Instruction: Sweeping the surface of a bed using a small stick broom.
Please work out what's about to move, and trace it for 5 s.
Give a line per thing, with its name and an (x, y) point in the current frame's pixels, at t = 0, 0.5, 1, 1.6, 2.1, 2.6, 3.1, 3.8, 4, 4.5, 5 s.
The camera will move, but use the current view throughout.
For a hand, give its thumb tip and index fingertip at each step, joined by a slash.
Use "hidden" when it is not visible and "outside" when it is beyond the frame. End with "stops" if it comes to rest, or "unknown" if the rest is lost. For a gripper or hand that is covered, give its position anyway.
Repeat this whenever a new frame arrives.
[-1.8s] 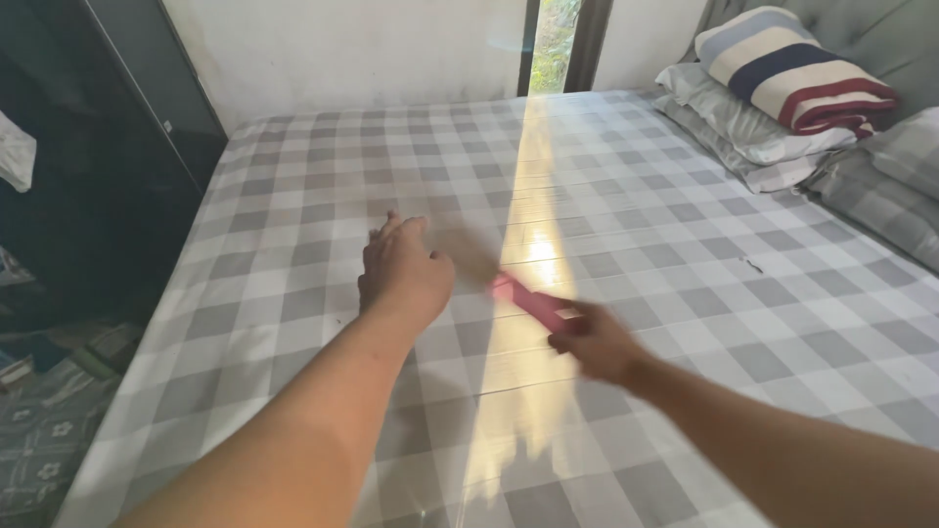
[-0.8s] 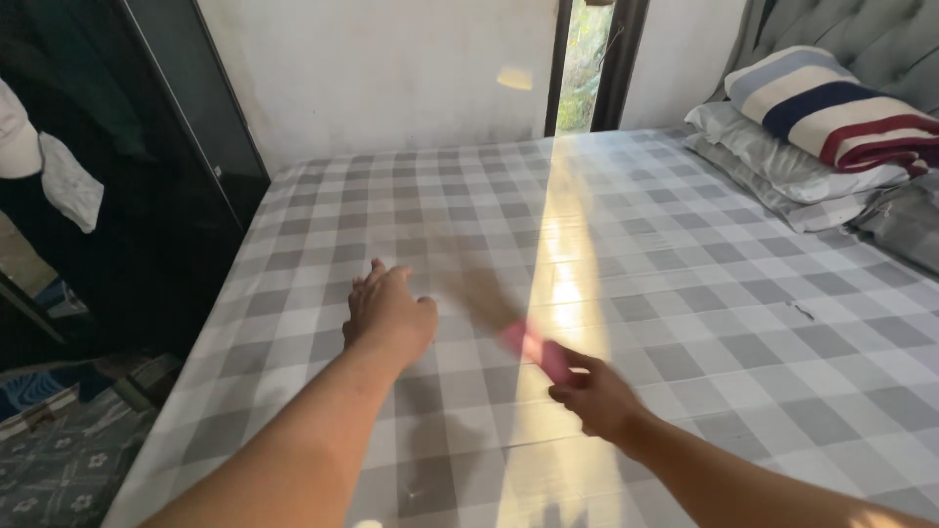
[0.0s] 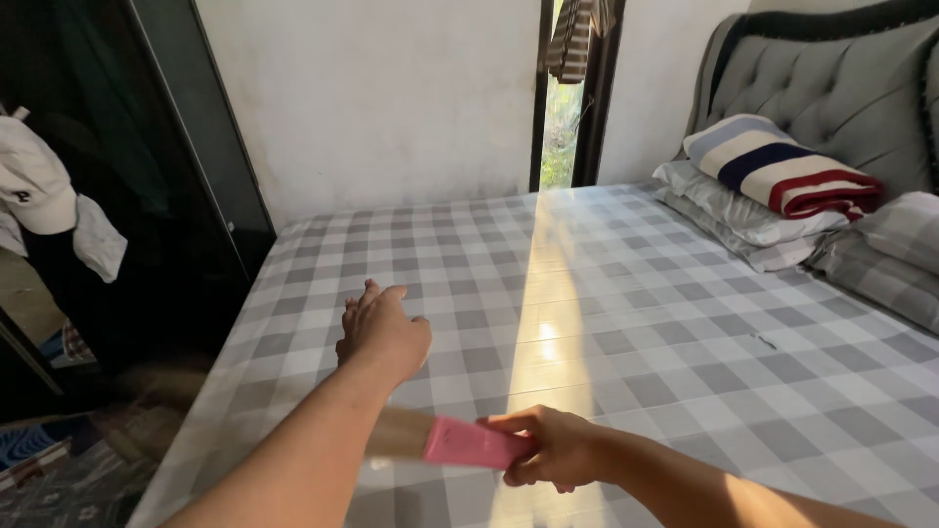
small stick broom with pink handle: (408, 434) (595, 342) (608, 387) (607, 396) (607, 402) outside (625, 380) (526, 469) (693, 367) (861, 355) outside
left hand: (414, 326)/(396, 289) (420, 360)/(405, 313) (425, 430)/(413, 365) (401, 483)/(385, 413) (387, 513)/(366, 435) (393, 527)/(372, 444) (385, 515)/(370, 432) outside/(481, 447) (496, 518)/(474, 440) (873, 411)/(850, 425) outside
right hand: (513, 483)/(477, 426) (614, 424)/(617, 400) (642, 482)/(644, 451) unknown

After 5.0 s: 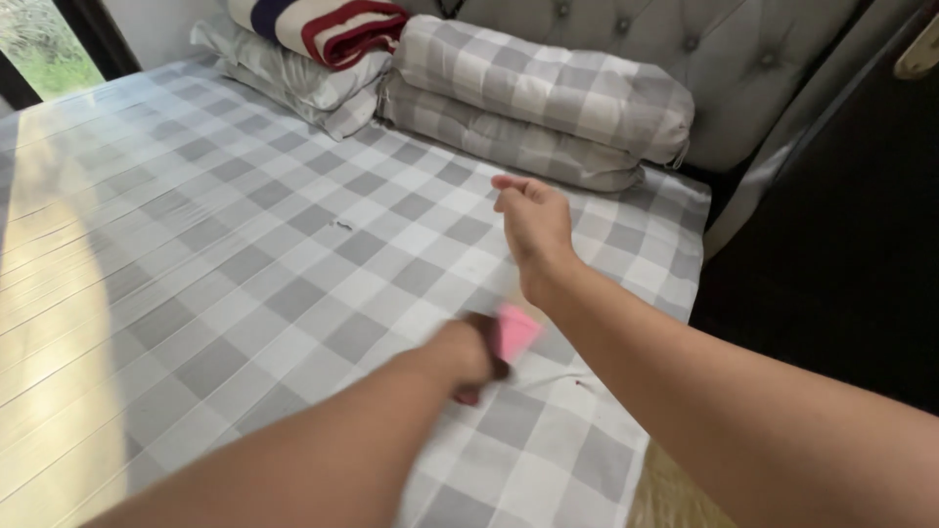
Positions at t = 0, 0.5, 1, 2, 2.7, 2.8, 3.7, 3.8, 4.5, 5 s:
small stick broom with pink handle: (522, 308) (508, 246) (279, 347) (514, 394) (318, 288) (307, 304) outside outside hidden hidden
left hand: (506, 377)/(493, 355) (463, 345)/(457, 299) (297, 445)/(271, 394) (442, 460)/(456, 405) (356, 388)/(300, 352) (349, 393)/(314, 366) unknown
right hand: (505, 204)/(493, 186) (524, 181)/(519, 166) (523, 217)/(520, 203) (506, 225)/(502, 212) (328, 323)/(345, 311) (308, 356)/(316, 331) outside outside unknown

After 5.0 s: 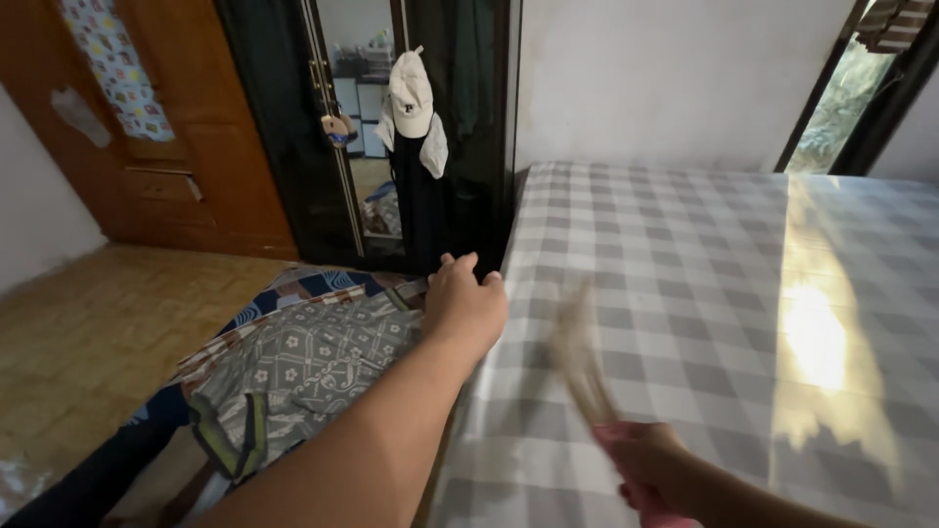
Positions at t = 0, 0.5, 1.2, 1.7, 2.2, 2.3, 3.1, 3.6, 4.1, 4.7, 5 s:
small stick broom with pink handle: (599, 411) (556, 315) (610, 291) (588, 201) (537, 200) (555, 182) (612, 156) (575, 151) (588, 167) (708, 172) (716, 207)
left hand: (491, 275)/(469, 256) (334, 254)/(332, 236) (455, 172)/(462, 159) (520, 148)/(529, 138) (535, 130)/(543, 123) (535, 126)/(543, 119) (574, 105)/(580, 101) (591, 94)/(598, 93) (635, 109)/(647, 108) (673, 111)/(687, 111) (679, 113)/(692, 113)
right hand: (620, 429)/(622, 439) (530, 324)/(541, 340) (578, 306)/(599, 313) (565, 225)/(594, 228) (543, 212)/(559, 216) (557, 198)/(579, 199) (596, 172)/(614, 172) (581, 163)/(589, 161) (585, 169)/(595, 180) (666, 180)/(688, 193) (691, 211)/(691, 218)

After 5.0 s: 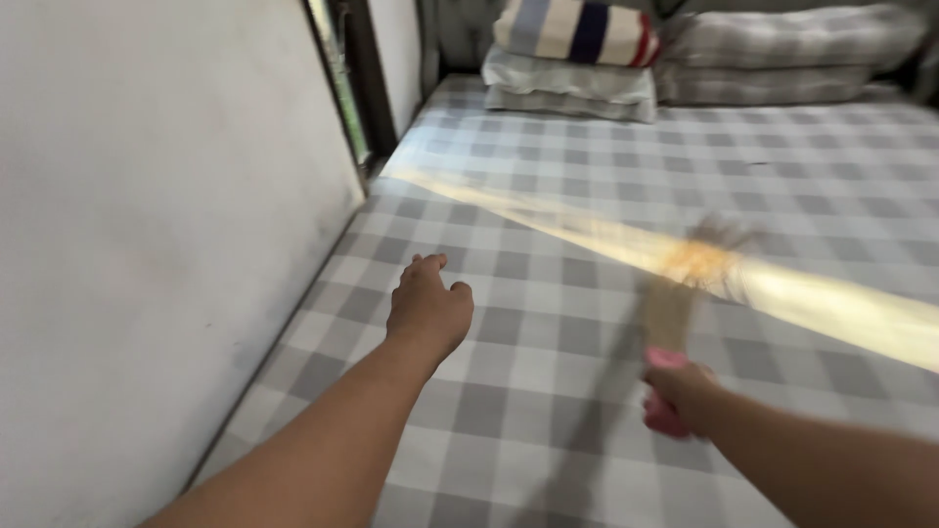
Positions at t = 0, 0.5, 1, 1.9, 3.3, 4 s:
small stick broom with pink handle: (666, 336) (542, 234) (445, 384) (677, 285) (689, 341) (702, 422)
left hand: (456, 287)/(438, 257) (438, 279)/(424, 253) (495, 338)/(477, 315) (684, 325)/(669, 363) (719, 419)/(692, 434) (682, 503)/(675, 503)
right hand: (640, 371)/(647, 375) (547, 297)/(569, 259) (525, 454)/(507, 388) (662, 327)/(646, 329) (681, 450)/(677, 399) outside/(693, 485)

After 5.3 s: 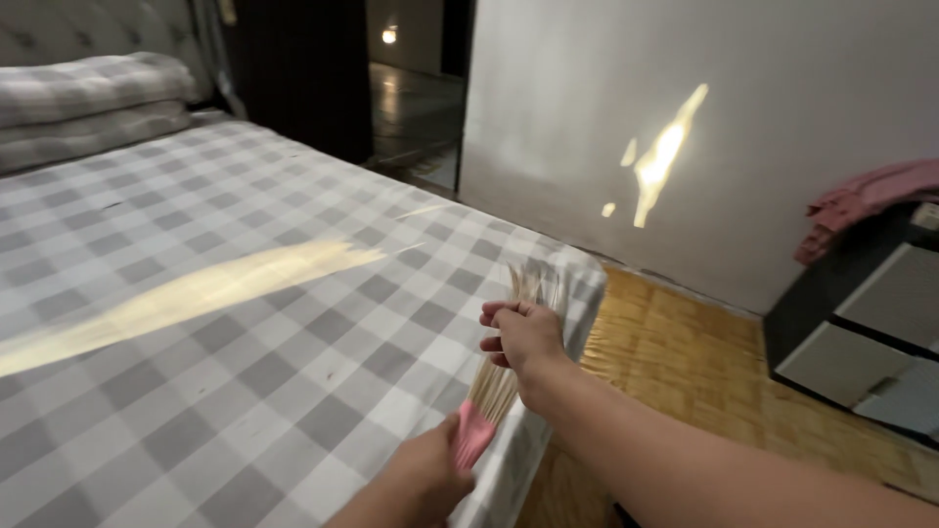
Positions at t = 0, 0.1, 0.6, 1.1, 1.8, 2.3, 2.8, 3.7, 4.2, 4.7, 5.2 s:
small stick broom with pink handle: (489, 393) (506, 359) (476, 350) (444, 240) (506, 243) (540, 285) (383, 247) (413, 262) (409, 202) (499, 177) (465, 231)
left hand: (455, 480)/(452, 425) (487, 438)/(467, 381) (473, 398)/(453, 376) (473, 296)/(433, 272) (514, 302)/(489, 268) (511, 324)/(495, 297) (429, 275)/(415, 283) (440, 288)/(421, 288) (444, 227)/(410, 228) (518, 198)/(484, 204) (490, 229)/(478, 241)
right hand: (501, 312)/(487, 308) (524, 310)/(510, 303) (583, 277)/(570, 272) (548, 226)/(536, 222) (571, 207)/(560, 204) (535, 206)/(525, 206) (497, 191)/(488, 193) (495, 182)/(488, 184) (493, 174)/(486, 176) (512, 175)/(504, 178) (520, 184)/(514, 192)

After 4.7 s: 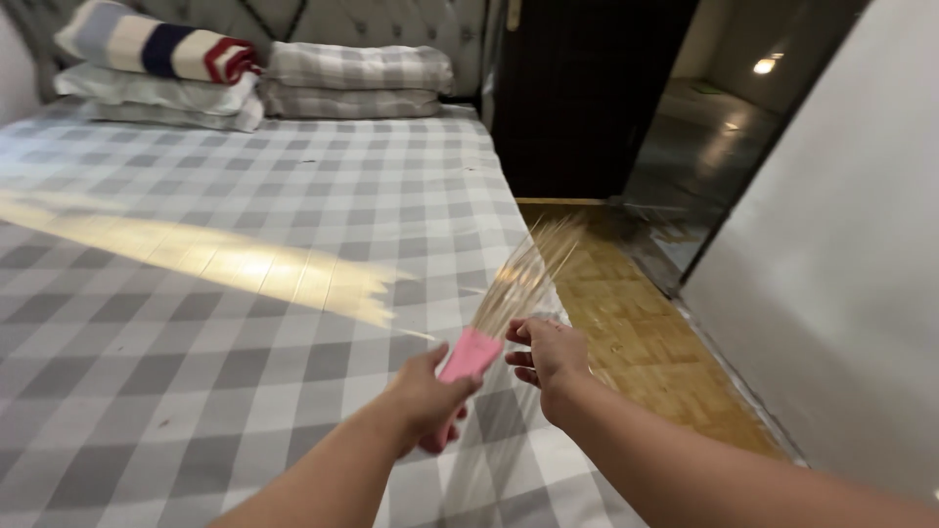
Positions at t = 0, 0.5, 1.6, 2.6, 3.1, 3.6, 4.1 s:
small stick broom with pink handle: (491, 321) (342, 373) (568, 359) (523, 298) (568, 302) (492, 210) (569, 161)
left hand: (473, 379)/(446, 345) (396, 394)/(379, 396) (554, 452)/(520, 379) (550, 400)/(492, 348) (563, 374)/(529, 329) (547, 249)/(507, 233) (571, 208)/(546, 182)
right hand: (524, 328)/(514, 325) (516, 354)/(504, 358) (606, 328)/(596, 326) (623, 265)/(612, 268) (597, 242)/(589, 244) (589, 177)/(581, 179) (628, 152)/(623, 152)

